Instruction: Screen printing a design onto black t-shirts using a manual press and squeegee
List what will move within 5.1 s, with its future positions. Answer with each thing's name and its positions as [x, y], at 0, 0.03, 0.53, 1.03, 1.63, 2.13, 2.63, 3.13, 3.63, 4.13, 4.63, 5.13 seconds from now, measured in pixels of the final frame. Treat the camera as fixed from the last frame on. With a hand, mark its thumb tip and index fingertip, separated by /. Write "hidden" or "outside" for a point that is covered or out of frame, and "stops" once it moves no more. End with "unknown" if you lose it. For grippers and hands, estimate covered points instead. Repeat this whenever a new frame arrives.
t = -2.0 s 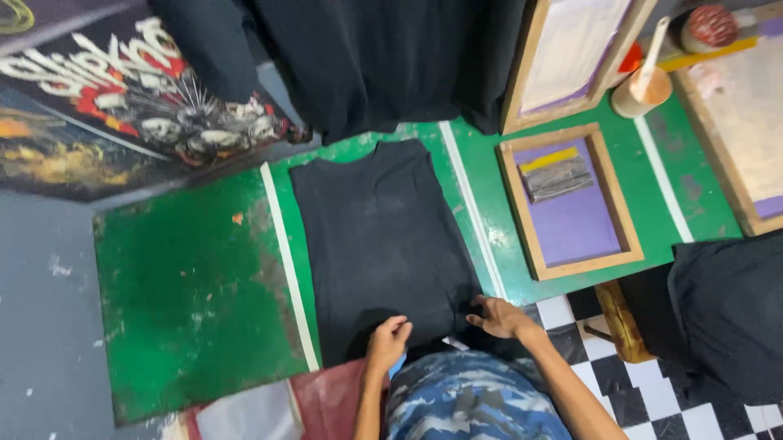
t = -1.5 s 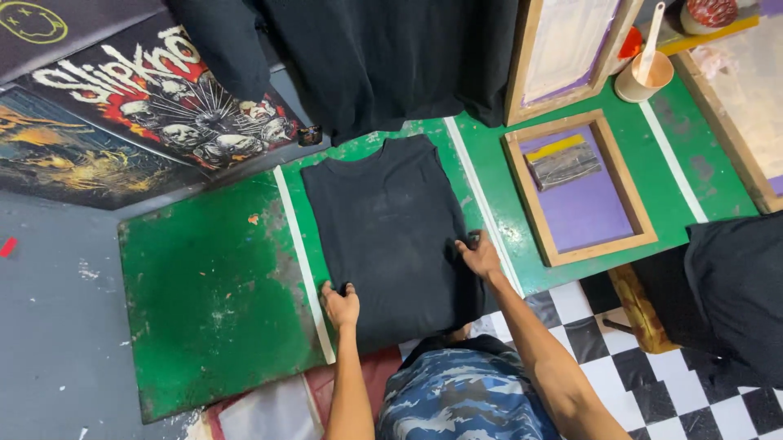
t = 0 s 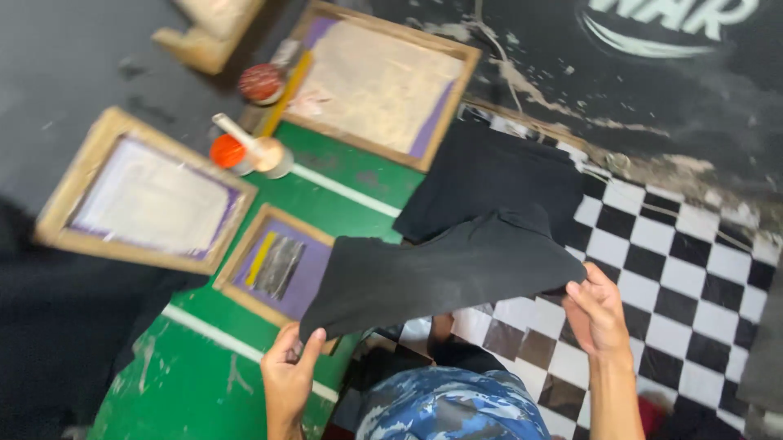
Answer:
black t-shirt: [440, 275] [450, 274] [501, 204] [474, 199] [480, 207] [490, 217] [490, 218] [503, 251] [394, 356] outside outside outside
stack of black t-shirts: [495, 177] [495, 177] [495, 177] [495, 177] [493, 181] [495, 189] [515, 186] [531, 224] [370, 395] outside outside outside
left hand: [319, 335]/[320, 335] [327, 328]/[329, 330] [416, 138]/[412, 136] [460, 237]/[455, 239] [461, 214]/[466, 244] [461, 222]/[464, 247] [480, 246]/[483, 254] [466, 247]/[465, 247] [373, 334]/[367, 325] outside outside outside
right hand: [569, 287]/[570, 277] [576, 290]/[577, 279] [633, 195]/[634, 191] [478, 158]/[491, 142] [463, 173]/[467, 148] [473, 174]/[492, 169] [519, 215]/[506, 189] [554, 272]/[552, 255] outside outside outside outside

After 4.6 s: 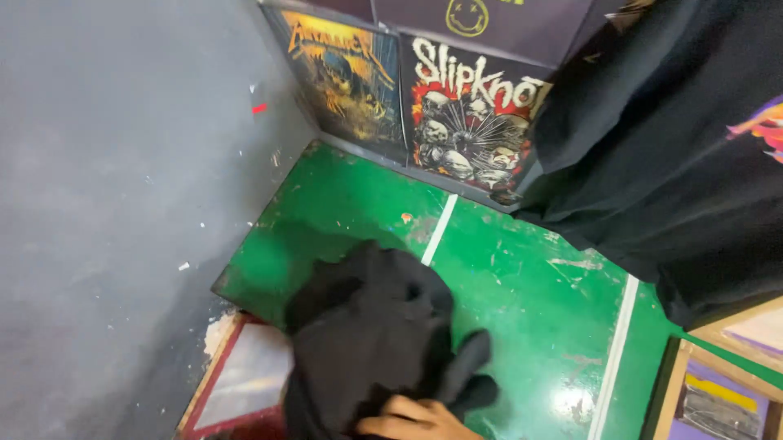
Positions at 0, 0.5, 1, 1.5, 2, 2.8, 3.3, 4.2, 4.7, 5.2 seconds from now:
black t-shirt: [367, 348] [284, 247] [323, 209] [335, 211] [392, 223] [636, 352] [666, 357] [681, 344] [681, 348] [732, 379]
stack of black t-shirts: [377, 342] [228, 202] [306, 179] [513, 184] stops
left hand: [389, 262]/[378, 241] [324, 204]/[311, 182] [354, 268]/[347, 253] [332, 228]/[332, 227] [434, 249]/[438, 247] [602, 280]/[597, 282] [625, 397]/[662, 397] [701, 292]/[714, 276] [728, 289]/[713, 292] [764, 349]/[733, 350]
right hand: outside/[364, 425] [343, 218]/[357, 193] [361, 260]/[372, 254] [375, 258]/[383, 253] [404, 264]/[412, 253] [657, 438]/[650, 432] [646, 402]/[713, 398] [686, 361]/[687, 345] [681, 373]/[670, 368] [714, 404]/[758, 351]

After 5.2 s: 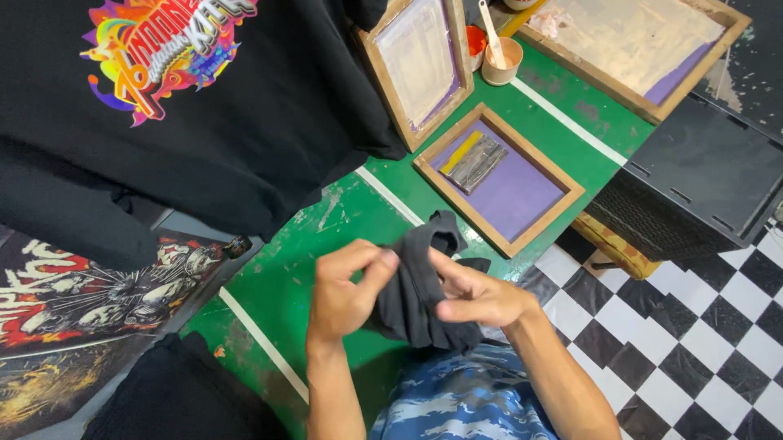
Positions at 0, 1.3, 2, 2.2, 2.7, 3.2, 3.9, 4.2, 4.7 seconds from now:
black t-shirt: [418, 287] [422, 296] [436, 282] [423, 286] [429, 278] [425, 274] [416, 288] [414, 295] [406, 283]
left hand: [398, 255]/[393, 278] [428, 288]/[422, 257] [372, 287]/[371, 263] [380, 289]/[391, 274] [389, 279]/[382, 251] [412, 303]/[395, 280] [374, 296]/[372, 292] [373, 297]/[368, 288] [357, 291]/[360, 298]
right hand: [436, 312]/[405, 243] [422, 276]/[415, 278] [489, 249]/[483, 247] [441, 291]/[432, 292] [404, 260]/[399, 255] [434, 251]/[450, 235] [433, 285]/[453, 271] [432, 260]/[448, 263] [403, 270]/[416, 207]

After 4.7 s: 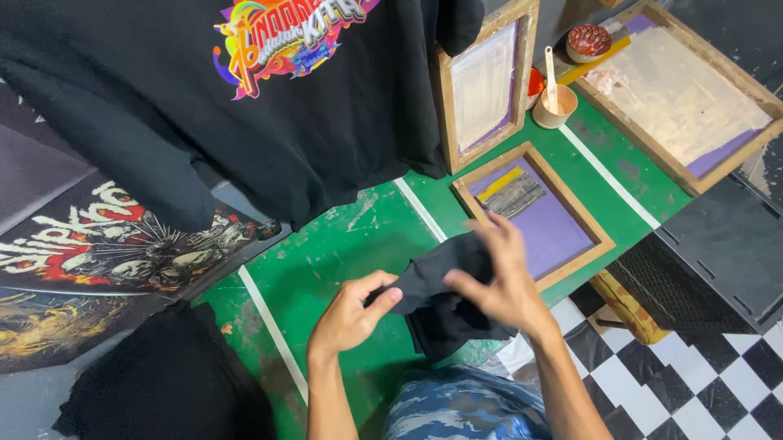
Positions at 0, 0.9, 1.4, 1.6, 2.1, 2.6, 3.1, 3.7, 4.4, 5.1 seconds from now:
black t-shirt: [447, 293] [444, 292] [424, 286] [419, 287] [412, 301] [415, 304] [419, 310] [415, 302] [429, 302] [429, 304]
left hand: [399, 292]/[399, 299] [414, 280]/[419, 270] [361, 254]/[371, 251] [350, 256]/[356, 251] [417, 309]/[403, 241] [389, 322]/[395, 269] [413, 294]/[421, 291] [389, 282]/[389, 284] [418, 292]/[420, 263] [424, 304]/[419, 261]
right hand: [446, 281]/[469, 223] [457, 285]/[457, 246] [464, 265]/[467, 244] [481, 260]/[489, 242] [420, 303]/[415, 281] [447, 302]/[434, 278] [426, 295]/[422, 292] [448, 290]/[448, 292] [456, 305]/[452, 307] [449, 305]/[445, 308]

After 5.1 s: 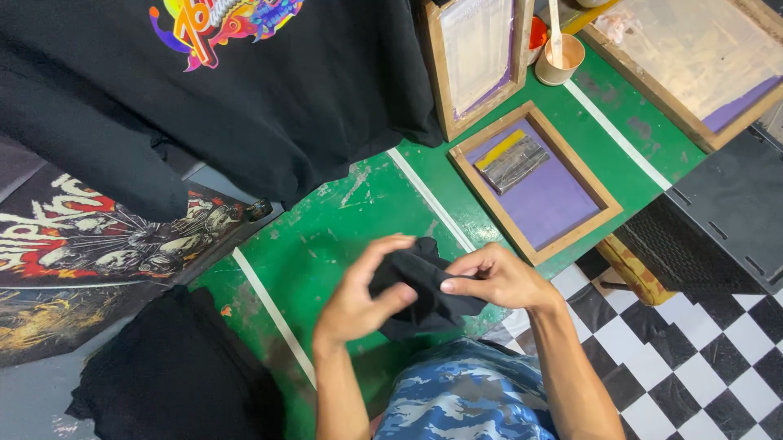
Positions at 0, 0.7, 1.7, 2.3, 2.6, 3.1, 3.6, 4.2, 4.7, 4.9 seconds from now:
black t-shirt: [422, 288] [385, 266] [424, 273] [429, 284] [408, 270] [385, 251] [413, 276] [374, 252] [398, 237] [398, 247]
left hand: [415, 291]/[410, 244] [310, 231]/[317, 209] [419, 281]/[409, 246] [408, 288]/[406, 266] [363, 241]/[359, 226] [325, 247]/[284, 212] [386, 262]/[387, 268] [299, 237]/[302, 219] [436, 315]/[392, 243] [405, 270]/[404, 257]
right hand: [443, 288]/[440, 291] [399, 304]/[396, 253] [398, 254]/[425, 270] [437, 250]/[414, 250] [432, 205]/[437, 190] [422, 239]/[407, 252] [425, 235]/[431, 260] [414, 277]/[433, 275] [449, 193]/[406, 233] [420, 232]/[410, 219]

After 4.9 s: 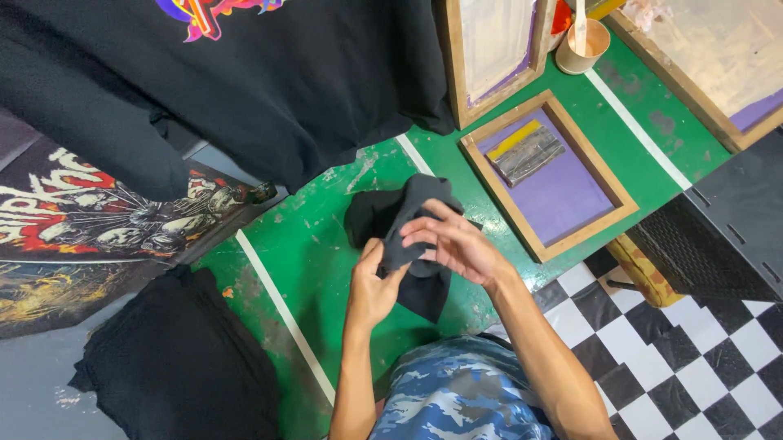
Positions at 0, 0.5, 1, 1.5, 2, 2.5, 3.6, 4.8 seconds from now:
left hand: [410, 262]/[409, 249] [389, 260]/[401, 256] [446, 297]/[449, 287] [417, 293]/[412, 248] [370, 282]/[376, 289] [419, 279]/[415, 289] [404, 293]/[401, 294] [429, 288]/[421, 283]
right hand: [427, 224]/[417, 210] [445, 239]/[439, 217] [428, 230]/[428, 202] [434, 301]/[413, 271] [452, 283]/[447, 284] [430, 280]/[419, 271] [422, 296]/[420, 295] [427, 280]/[423, 283]

